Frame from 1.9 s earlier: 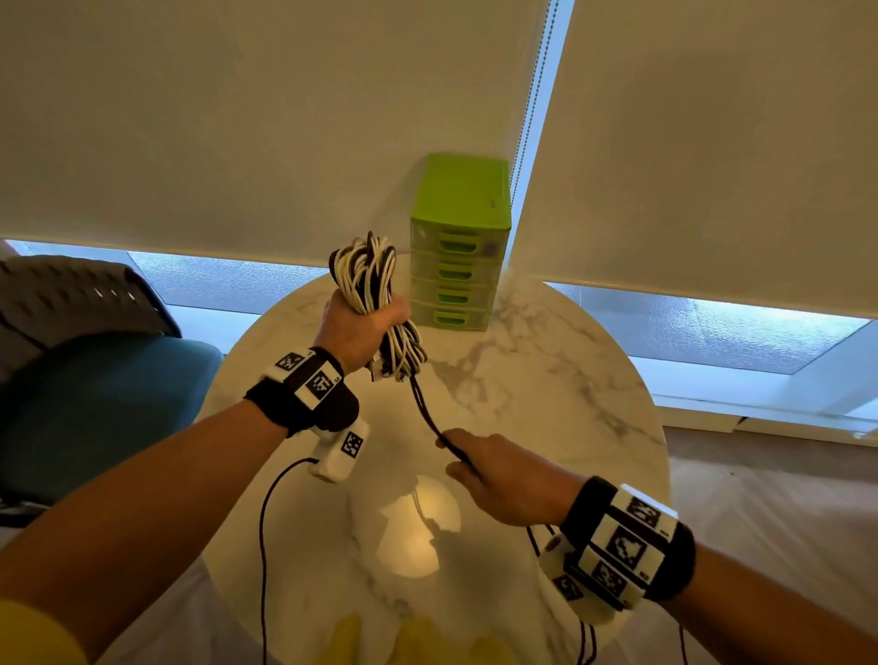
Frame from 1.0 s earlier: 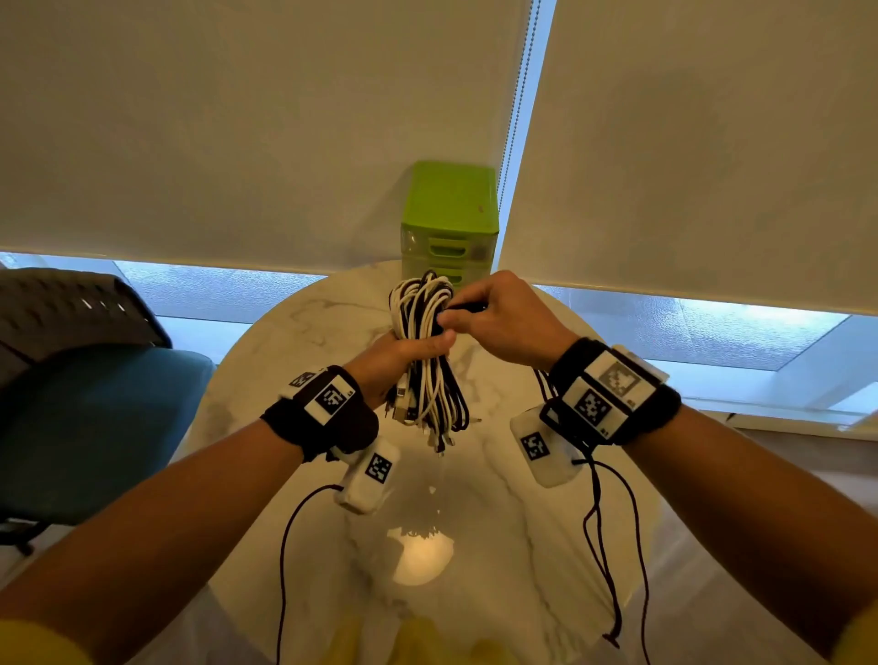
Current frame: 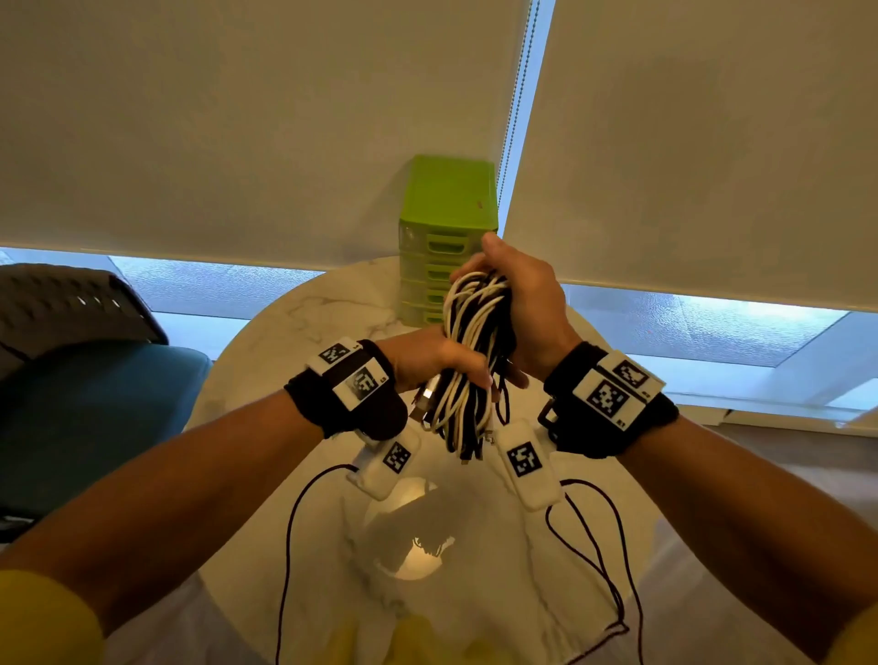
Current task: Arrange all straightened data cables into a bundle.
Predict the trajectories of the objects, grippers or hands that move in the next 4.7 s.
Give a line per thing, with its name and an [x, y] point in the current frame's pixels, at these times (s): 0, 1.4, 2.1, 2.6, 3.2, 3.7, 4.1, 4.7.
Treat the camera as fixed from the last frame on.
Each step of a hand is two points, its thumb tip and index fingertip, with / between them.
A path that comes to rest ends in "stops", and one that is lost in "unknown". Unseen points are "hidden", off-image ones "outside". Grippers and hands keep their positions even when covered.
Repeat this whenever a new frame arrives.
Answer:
bundle of black and white cables: [471, 359] [438, 357] [477, 390] [483, 389] [461, 347] [413, 341] [446, 384] [478, 407]
left hand: [489, 378]/[512, 369] [460, 346]/[467, 348] [501, 392]/[514, 375] [501, 398]/[523, 382] [485, 352]/[493, 348] [430, 337]/[431, 335] [457, 387]/[470, 382] [496, 395]/[507, 384]
right hand: [485, 233]/[457, 277] [460, 317]/[474, 321] [466, 312]/[478, 304] [482, 299]/[490, 303] [528, 345]/[473, 366] [504, 409]/[515, 422] [463, 347]/[484, 353] [513, 329]/[502, 319]

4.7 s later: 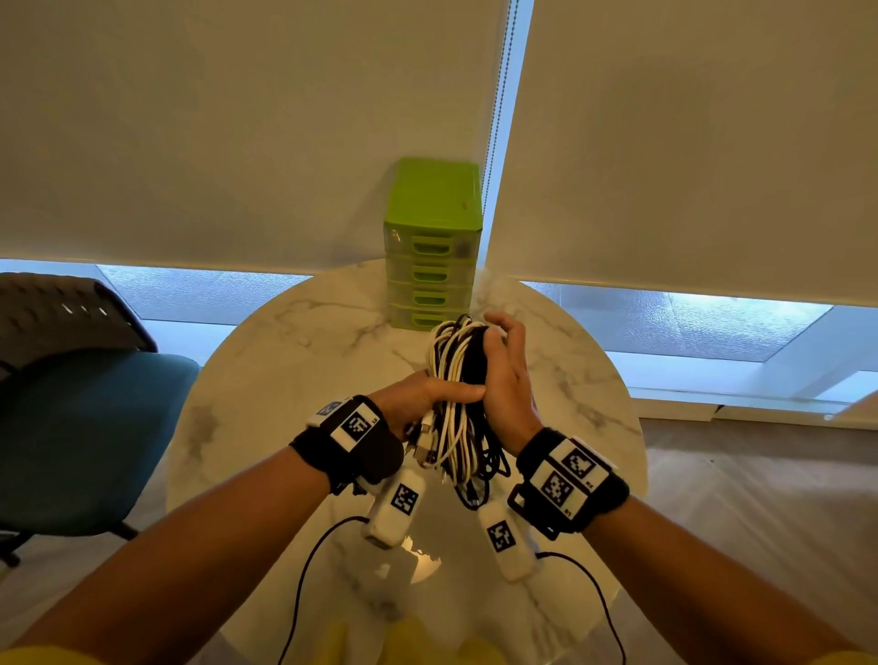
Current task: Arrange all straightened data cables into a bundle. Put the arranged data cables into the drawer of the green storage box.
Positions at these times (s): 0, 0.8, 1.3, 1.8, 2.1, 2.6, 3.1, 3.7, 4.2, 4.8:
bundle of black and white cables: [461, 406] [462, 427] [448, 394] [401, 231] [404, 239] [406, 235] [406, 236] [406, 237] [428, 268] [418, 309]
clear plastic drawer with green handle: [424, 318] [424, 318] [424, 318] [424, 318] [424, 318] [423, 329] [418, 330] [414, 351] [413, 339] [413, 339]
left hand: [479, 393]/[490, 382] [470, 425]/[488, 400] [471, 403]/[475, 361] [407, 257]/[401, 205] [398, 264]/[403, 205] [400, 265]/[402, 208] [402, 264]/[402, 207] [404, 265]/[404, 205] [444, 288]/[425, 254] [435, 315]/[443, 317]
right hand: [493, 327]/[483, 317] [419, 369]/[454, 324] [417, 350]/[439, 316] [420, 289]/[410, 297] [421, 309]/[420, 307] [431, 327]/[436, 344] [426, 340]/[432, 342] [403, 377]/[426, 377] [444, 265]/[444, 258] [408, 333]/[417, 307]

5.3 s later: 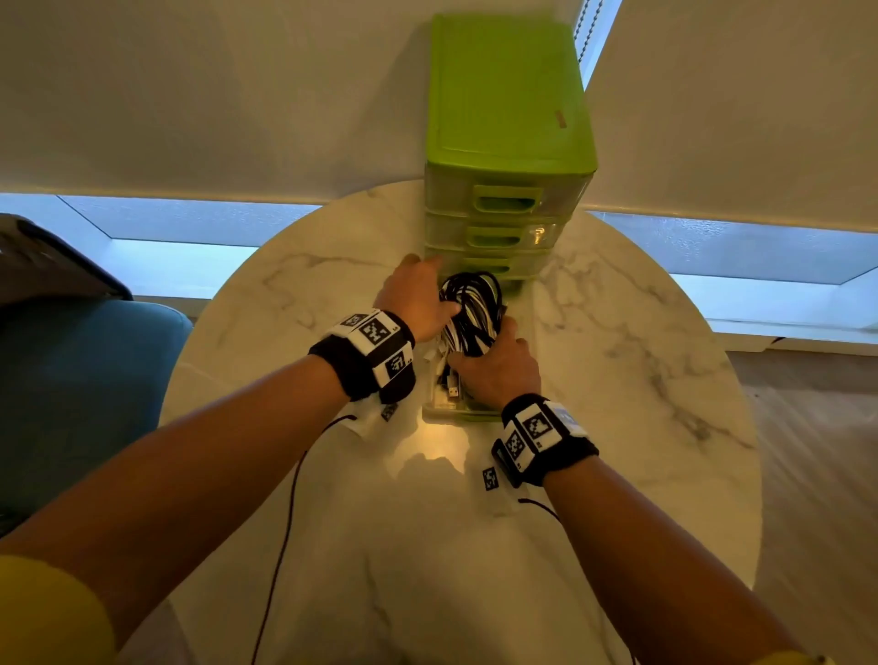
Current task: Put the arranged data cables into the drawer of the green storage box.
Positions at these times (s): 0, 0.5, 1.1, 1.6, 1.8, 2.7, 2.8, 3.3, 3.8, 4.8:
bundle of black and white cables: [471, 326] [477, 335] [477, 329] [471, 317] [462, 311] [471, 298] [473, 302] [479, 302] [481, 287] [478, 278]
clear plastic drawer with green handle: [466, 373] [466, 373] [466, 373] [466, 373] [466, 344] [466, 340] [466, 340] [470, 336] [469, 314] [474, 291]
left hand: [460, 306]/[445, 269] [469, 329]/[485, 307] [475, 273]/[493, 265] [507, 186]/[533, 128] [504, 188]/[533, 132] [506, 178]/[532, 125] stops
right hand: [450, 353]/[494, 328] [442, 361]/[512, 310] [462, 338]/[482, 293] [464, 327]/[477, 289] [467, 308]/[477, 274] [451, 316]/[467, 275] [462, 334]/[479, 290] [451, 383]/[482, 310] [463, 340]/[485, 297] [521, 292]/[530, 279]

